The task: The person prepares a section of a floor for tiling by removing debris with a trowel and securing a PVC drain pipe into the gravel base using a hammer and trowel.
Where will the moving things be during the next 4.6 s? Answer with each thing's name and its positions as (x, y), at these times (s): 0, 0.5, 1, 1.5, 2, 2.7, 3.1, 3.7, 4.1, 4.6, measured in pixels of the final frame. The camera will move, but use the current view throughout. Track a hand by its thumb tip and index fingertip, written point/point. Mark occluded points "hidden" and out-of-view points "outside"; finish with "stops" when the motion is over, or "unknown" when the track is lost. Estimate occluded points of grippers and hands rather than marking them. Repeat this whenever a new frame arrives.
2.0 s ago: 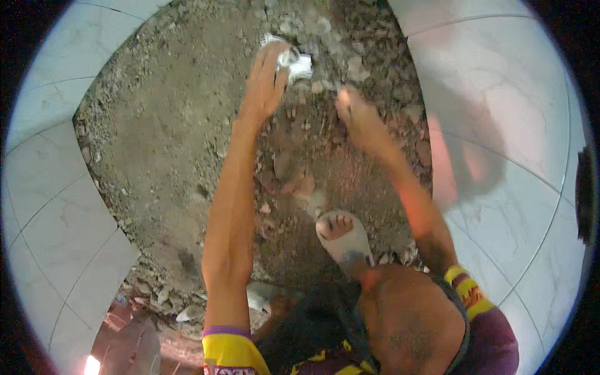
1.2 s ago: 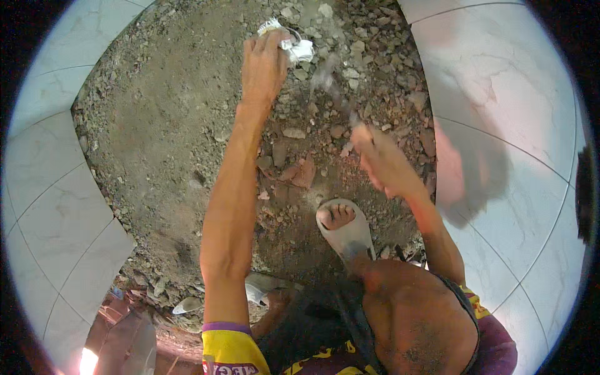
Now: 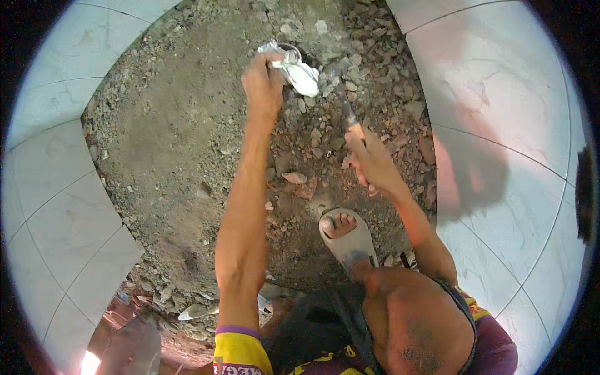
white cloth rag: (295, 71) (291, 70) (280, 67) (253, 95) (167, 221) (152, 238) stops
claw hammer with orange grip: (350, 114) (351, 115) (349, 112) (348, 112) (267, 168) (366, 104) (336, 104) (339, 60) (333, 161) (295, 172)
left hand: (276, 66)/(279, 57) (272, 71)/(275, 61) (259, 94)/(264, 83) (222, 135)/(222, 128) (134, 226)/(122, 228) (296, 115)/(288, 99) (294, 97)/(288, 84) (290, 88)/(286, 80) (264, 145)/(268, 137) (209, 133)/(211, 125)
right hand: (347, 135)/(349, 139) (351, 134)/(349, 135) (350, 133)/(351, 135) (348, 136)/(347, 137) (289, 188)/(289, 169) (367, 135)/(375, 125) (346, 129)/(355, 122) (342, 97)/(347, 91) (347, 177)/(351, 173) (302, 190)/(311, 178)

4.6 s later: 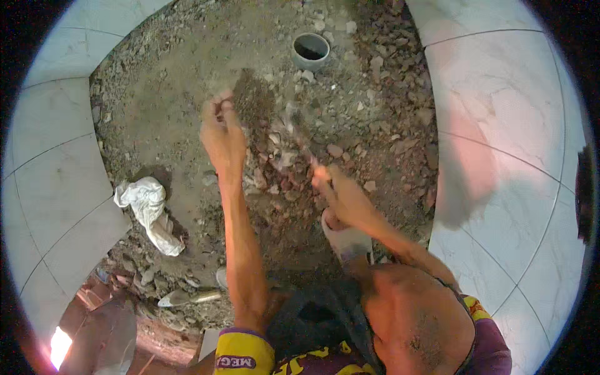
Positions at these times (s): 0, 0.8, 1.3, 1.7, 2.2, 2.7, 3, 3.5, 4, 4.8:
claw hammer with orange grip: (310, 157) (302, 74) (338, 115) (308, 75) (303, 71) (319, 88) (321, 95) (301, 63) (328, 111) (366, 143)
pale triangular concrete chunk: hidden hidden hidden hidden hidden (257, 72) (257, 72) (280, 74) (154, 158) (166, 151)
left hand: (232, 104)/(234, 96) (239, 59)/(241, 51) (248, 70)/(249, 60) (239, 71)/(240, 62) (254, 67)/(254, 56) (249, 67)/(243, 53) (259, 60)/(259, 57) (292, 87)/(277, 75) (235, 89)/(229, 78) (304, 76)/(298, 74)
right hand: (316, 175)/(324, 166) (318, 112)/(322, 102) (341, 135)/(345, 123) (321, 101)/(327, 90) (308, 92)/(316, 85) (325, 117)/(332, 106) (330, 123)/(340, 119) (319, 86)/(327, 79) (351, 138)/(354, 124) (379, 174)/(387, 163)

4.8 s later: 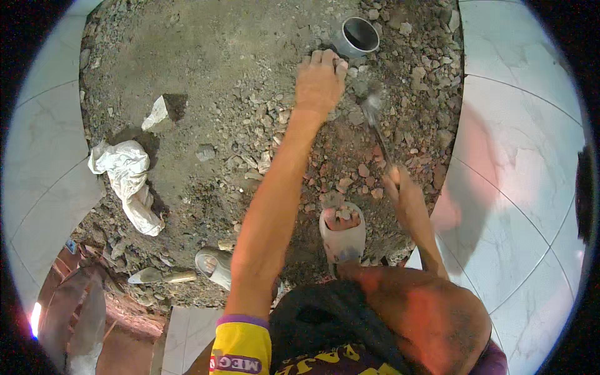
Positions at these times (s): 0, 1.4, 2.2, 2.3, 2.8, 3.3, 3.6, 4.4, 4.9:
claw hammer with orange grip: (384, 150) (297, 191) (287, 190) (287, 190) (282, 189) (303, 211) (353, 60) (401, 122) (419, 72)
left hand: (341, 62)/(333, 58) (217, 96)/(216, 89) (340, 91)/(334, 90) (324, 127)/(318, 126) (260, 184)/(269, 170) (281, 203)/(301, 187) (310, 110)/(312, 89) (345, 83)/(318, 53) (276, 116)/(274, 92)
right hand: (388, 183)/(397, 172) (322, 214)/(324, 200) (329, 103)/(335, 92) (325, 133)/(330, 124) (342, 76)/(348, 62) (318, 234)/(317, 209) (356, 98)/(363, 90) (399, 154)/(403, 150) (416, 93)/(415, 90)

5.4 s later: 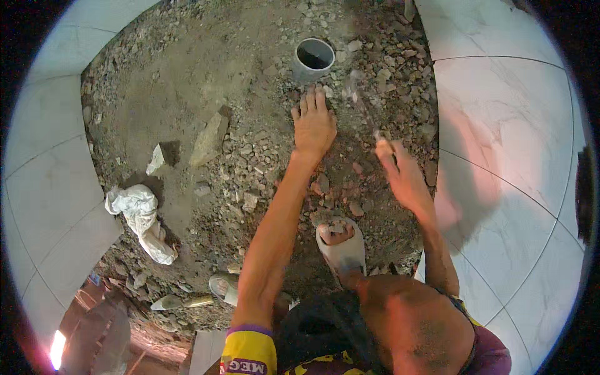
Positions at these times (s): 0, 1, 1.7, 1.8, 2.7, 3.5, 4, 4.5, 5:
claw hammer with orange grip: (373, 127) (367, 80) (368, 87) (364, 47) (314, 215) (295, 224) stops
left hand: (332, 109)/(324, 90) (295, 63)/(311, 41) (262, 71)/(271, 56) (293, 51)/(301, 38) (271, 113)/(266, 121) (300, 52)/(298, 47) (301, 77)/(295, 70) (310, 82)/(306, 84) (286, 104)/(284, 105)
right hand: (383, 145)/(385, 144) (360, 96)/(363, 82) (376, 114)/(378, 113) (381, 74)/(382, 73) (344, 233)/(348, 224) (325, 48)/(321, 43) (316, 75)/(335, 74) (317, 86)/(326, 85) (296, 96)/(295, 96)

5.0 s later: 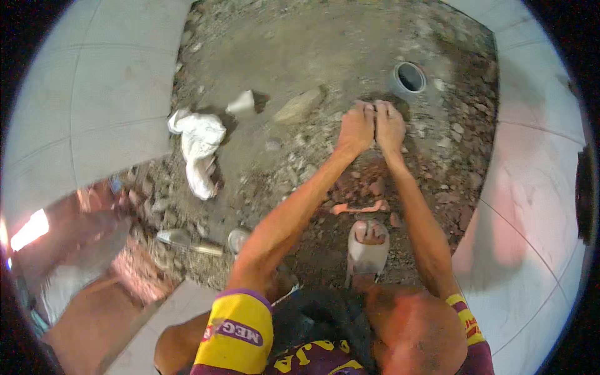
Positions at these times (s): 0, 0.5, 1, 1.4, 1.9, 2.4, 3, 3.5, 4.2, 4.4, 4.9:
pointed trowel with wooden handle: (188, 243) (188, 243) (187, 237) (271, 135) (413, 129) (387, 114) (392, 119) (394, 133) (462, 104) (437, 102) (430, 124)
left hand: (370, 105)/(367, 106) (176, 216)/(176, 208) (203, 241)/(207, 245) (290, 214)/(282, 197) (358, 178)/(361, 165) (287, 96)/(288, 87) (304, 105)/(308, 98) (323, 100)/(327, 95) (377, 72)/(383, 62) (380, 81)/(390, 67) (375, 86)/(382, 75)
right hand: (380, 103)/(377, 104) (326, 143)/(328, 129) (313, 181)/(318, 160) (285, 233)/(283, 197) (414, 166)/(420, 149) (393, 157)/(396, 133) (403, 155)/(405, 139) (410, 179)/(411, 160) (473, 141)/(474, 132) (449, 138)/(448, 136) (442, 163)/(441, 149)

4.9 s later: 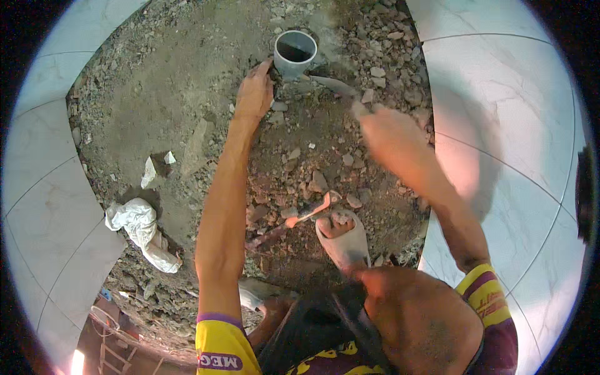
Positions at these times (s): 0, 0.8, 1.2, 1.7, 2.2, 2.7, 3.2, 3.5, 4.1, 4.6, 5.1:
pointed trowel with wooden handle: (341, 90) (262, 159) (323, 19) (341, 29) (346, 42) (346, 42) (335, 42) (340, 36) (338, 40) (343, 40) (337, 37)
square gray tile fragment: hidden hidden hidden hidden (333, 55) (322, 83) stops
left hand: (266, 76)/(268, 60) (182, 142)/(180, 134) (262, 50)/(266, 31) (272, 62)/(279, 40) (273, 44)/(293, 31) (272, 46)/(297, 30) (271, 45)/(294, 31) (270, 38)/(294, 28) (272, 38)/(296, 30) (276, 37)/(299, 29) (273, 33)/(296, 27)
right hand: (375, 126)/(367, 110) (328, 202)/(310, 168) (358, 25)/(349, 7) (372, 54)/(375, 45) (373, 83)/(376, 76) (363, 79)/(364, 66) (351, 77)/(350, 74) (366, 63)/(372, 52) (354, 68)/(349, 53) (360, 69)/(355, 52) (350, 62)/(347, 46)

